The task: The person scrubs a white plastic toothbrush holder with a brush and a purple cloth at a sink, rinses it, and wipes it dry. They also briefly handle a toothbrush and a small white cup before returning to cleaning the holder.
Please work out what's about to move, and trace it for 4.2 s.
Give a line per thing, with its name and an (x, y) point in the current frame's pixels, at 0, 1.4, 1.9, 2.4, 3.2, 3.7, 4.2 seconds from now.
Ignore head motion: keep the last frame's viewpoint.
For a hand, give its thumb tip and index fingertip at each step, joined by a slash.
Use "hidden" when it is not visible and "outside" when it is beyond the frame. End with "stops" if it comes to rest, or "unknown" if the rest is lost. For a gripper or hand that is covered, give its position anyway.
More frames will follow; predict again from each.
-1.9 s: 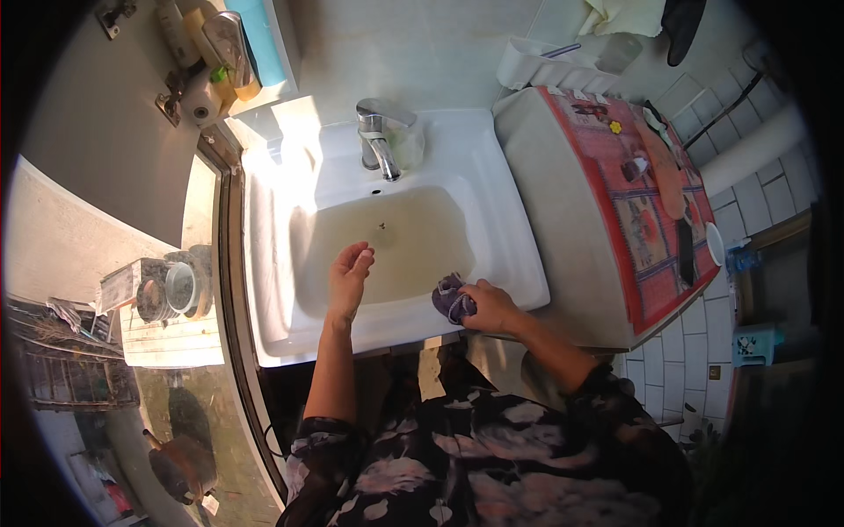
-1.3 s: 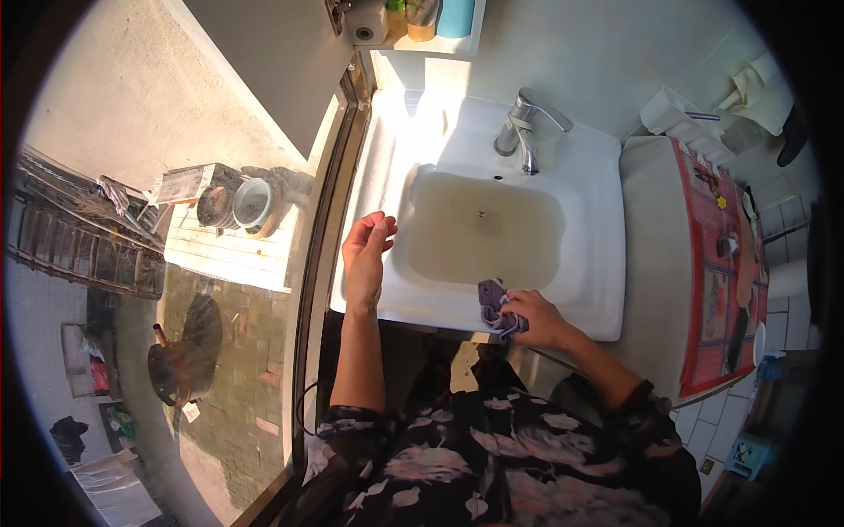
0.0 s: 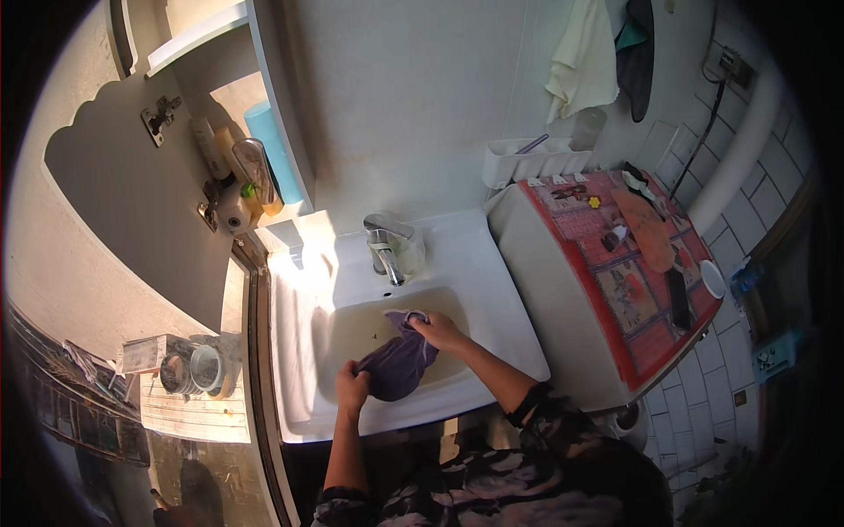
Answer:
purple cloth: (397, 361) (406, 333) (407, 343) (405, 332) (411, 319) (427, 336) (426, 334)
left hand: (361, 374)/(360, 371) (335, 324)/(329, 315) (346, 333)/(348, 331) (365, 336)/(365, 336) (399, 329)/(392, 324) (428, 350)/(420, 332) (432, 348)/(415, 316)
right hand: (409, 321)/(412, 319) (461, 286)/(459, 280) (454, 308)/(452, 310) (443, 310)/(440, 307) (433, 286)/(428, 288) (439, 305)/(426, 316) (426, 307)/(422, 313)

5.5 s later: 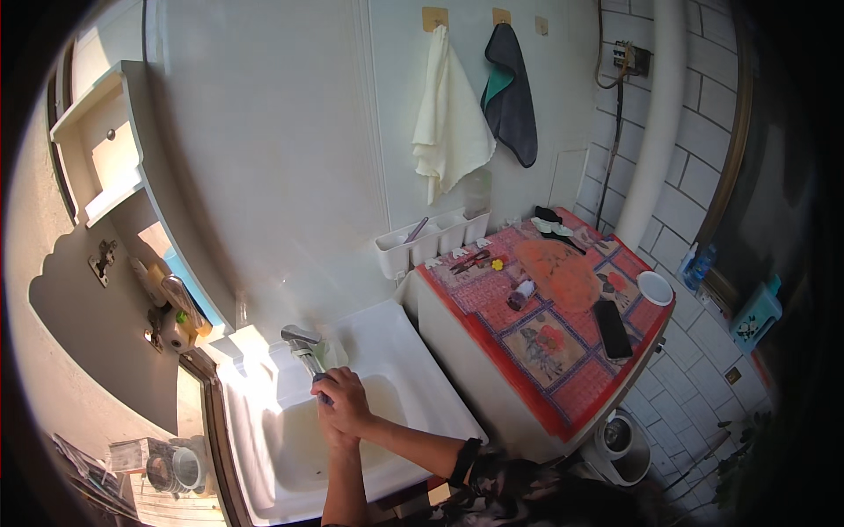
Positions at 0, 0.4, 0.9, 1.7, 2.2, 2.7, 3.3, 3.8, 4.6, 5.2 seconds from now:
purple cloth: (322, 390) hidden hidden (315, 351) (304, 386) (314, 404) (325, 421) (353, 424) (373, 446) (391, 463)
left hand: (320, 395)/(321, 386) (333, 382)/(347, 374) (365, 391)/(370, 387) (308, 382)/(312, 368) (289, 379)/(307, 363) (326, 386)/(339, 385) (355, 409)/(362, 403) (374, 404)/(378, 396) (384, 422)/(384, 413) (381, 442)/(393, 450)
right hand: (319, 398)/(319, 391) (326, 451)/(317, 445) (336, 454)/(327, 452) (306, 331)/(299, 311) (299, 373)/(294, 365) (301, 448)/(305, 441) (325, 448)/(325, 444) (340, 446)/(337, 442) (343, 469)/(340, 467) (394, 460)/(394, 447)

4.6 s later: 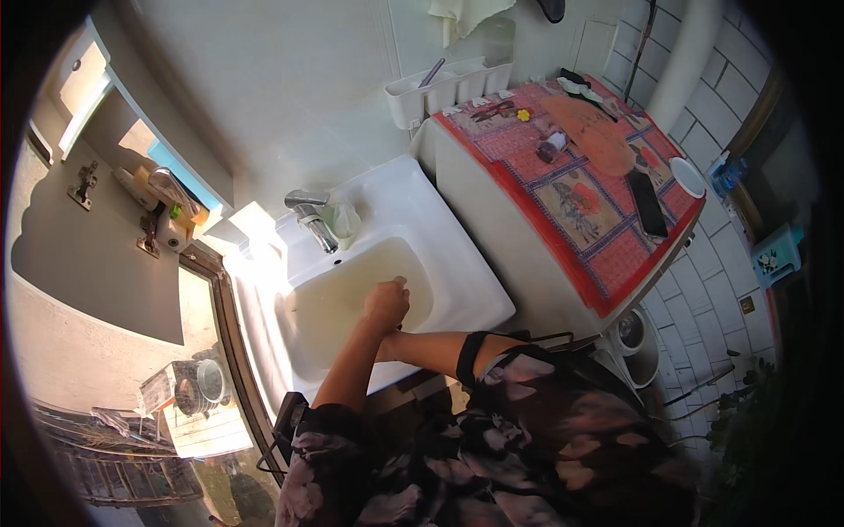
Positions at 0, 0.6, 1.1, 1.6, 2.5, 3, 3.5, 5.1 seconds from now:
purple cloth: (392, 319) (411, 338) (438, 313) (424, 313) (432, 293) (444, 294) (437, 267) (564, 392)
white cabinet door with scalloped top: (90, 257) (90, 257) (90, 257) (100, 253) (134, 196) (135, 176) stops
left hand: (402, 290)/(402, 281) (400, 314)/(413, 323) (254, 329)/(232, 327) (178, 338)/(184, 323) (226, 238)/(232, 232) (227, 212)/(233, 212) (374, 254)/(378, 248) (548, 391)/(552, 378)
right hand: (361, 349)/(358, 348) (415, 334)/(414, 318) (435, 312)/(431, 295) (420, 307)/(417, 293) (428, 288)/(423, 264) (441, 288)/(437, 264) (432, 262)/(440, 233) (582, 396)/(567, 363)

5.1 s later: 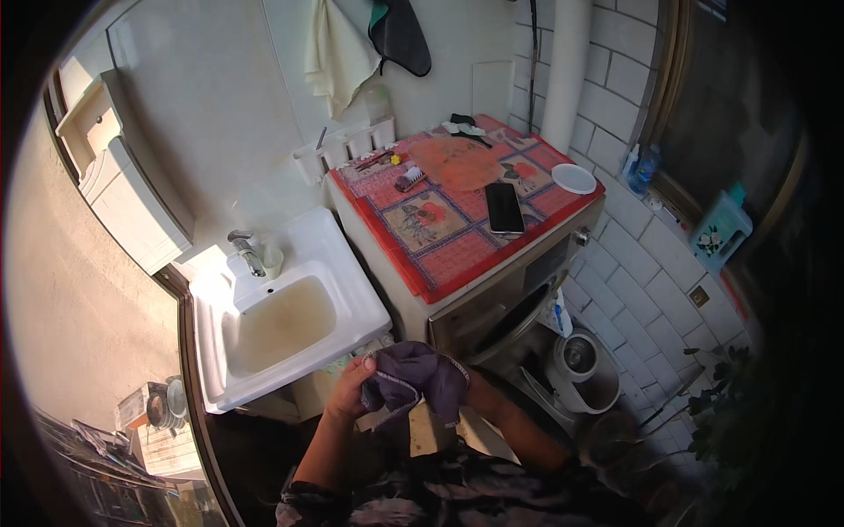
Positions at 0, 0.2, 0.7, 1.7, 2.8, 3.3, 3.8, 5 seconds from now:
purple cloth: (414, 379) (441, 383) (347, 313) (417, 288) (440, 298) (454, 291) (425, 282) (438, 241)
round red paper decoration: (456, 163) (456, 163) (456, 163) (612, 263) (595, 368) hidden hidden hidden
wooden scrub brush: (409, 178) (409, 178) (409, 178) (409, 178) (409, 178) (409, 178) (409, 178) (416, 146)
left hand: (377, 365)/(394, 361) (412, 376)/(419, 362) (319, 317)/(332, 298) (405, 298)/(421, 283) (438, 278)/(430, 277) (446, 285)/(442, 279) (434, 256)/(426, 253) (451, 231)/(435, 204)
right hand: (440, 388)/(431, 360) (442, 380)/(425, 362) (441, 267)/(436, 241) (640, 293)/(643, 287) (605, 383)/(609, 385) (607, 258)/(604, 252) (458, 178)/(449, 169) (449, 160)/(452, 146)

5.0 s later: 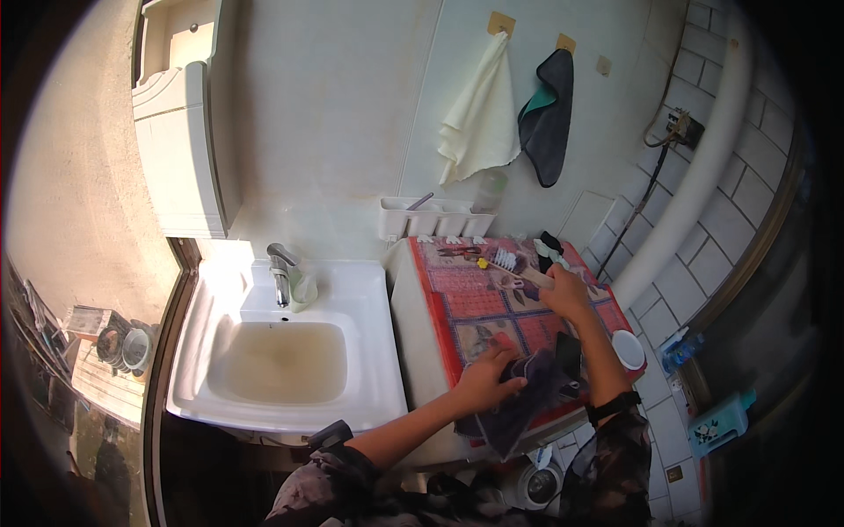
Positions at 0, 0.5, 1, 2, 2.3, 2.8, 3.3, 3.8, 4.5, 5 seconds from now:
purple cloth: (517, 398) (499, 376) stops
wooden scrub brush: (518, 267) (343, 333) (267, 352) (229, 358) (232, 358) (255, 344) (224, 257) (216, 301) (213, 307) (166, 271)
dark metal thread snips: (458, 252) (458, 252) (443, 239) (268, 337) (270, 333) (295, 313) (285, 254) (193, 40) (200, 59) (200, 59)
left hand: (520, 378)/(516, 342) (361, 334)/(360, 323) (283, 363)/(283, 358) (250, 361)/(248, 362) (254, 357)/(250, 353) (273, 339)/(273, 338) (232, 245)/(231, 246) (234, 305)/(231, 303) (225, 320)/(226, 315) (157, 267)/(186, 247)
right hand: (539, 295)/(547, 281) (458, 274)/(463, 274) (438, 237)/(437, 235) (267, 291)/(267, 304) (290, 275)/(281, 293) (285, 325)/(281, 326) (287, 273)/(288, 260) (202, 30)/(204, 23) (225, 39)/(227, 41) (157, 179)/(157, 174)

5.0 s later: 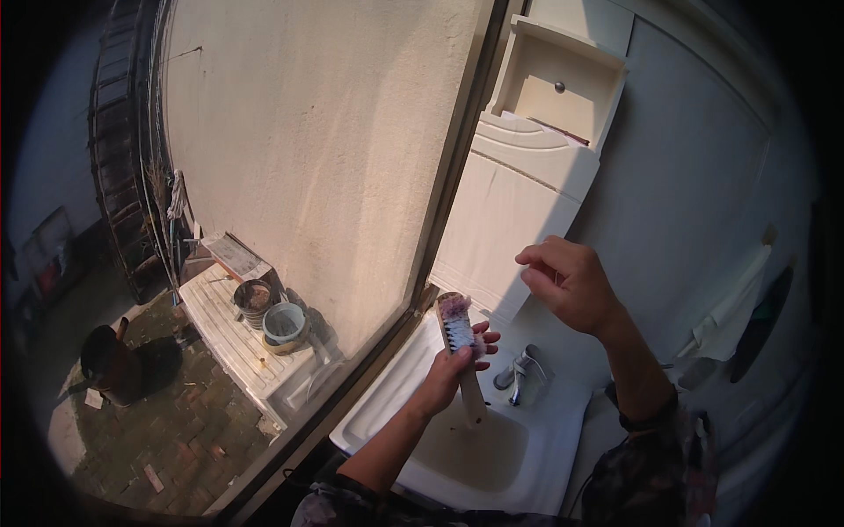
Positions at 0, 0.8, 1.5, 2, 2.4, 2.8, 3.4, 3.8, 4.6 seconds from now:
white cabinet door with scalloped top: (505, 213) (505, 213) (488, 219) (457, 230) (435, 220) (437, 223) (437, 224) (461, 208) (466, 201)
wooden scrub brush: (462, 350) (593, 227) (544, 345) (496, 255) (489, 221) (480, 210) (466, 201) hidden hidden
left hand: (465, 349)/(482, 328) (480, 345)/(476, 329) (471, 308)/(486, 318) (434, 313)/(440, 341) (427, 316)/(438, 341) (429, 314)/(438, 344) (436, 313)/(445, 344) (452, 311)/(471, 325) (465, 371)/(474, 380)
right hand: (531, 272)/(527, 261) (585, 309)/(592, 272) (526, 377)/(531, 367) (485, 288)/(486, 279) (477, 248)/(491, 226) (460, 241)/(469, 232) (460, 235)/(468, 224) (494, 272)/(487, 269) (660, 359)/(658, 357)

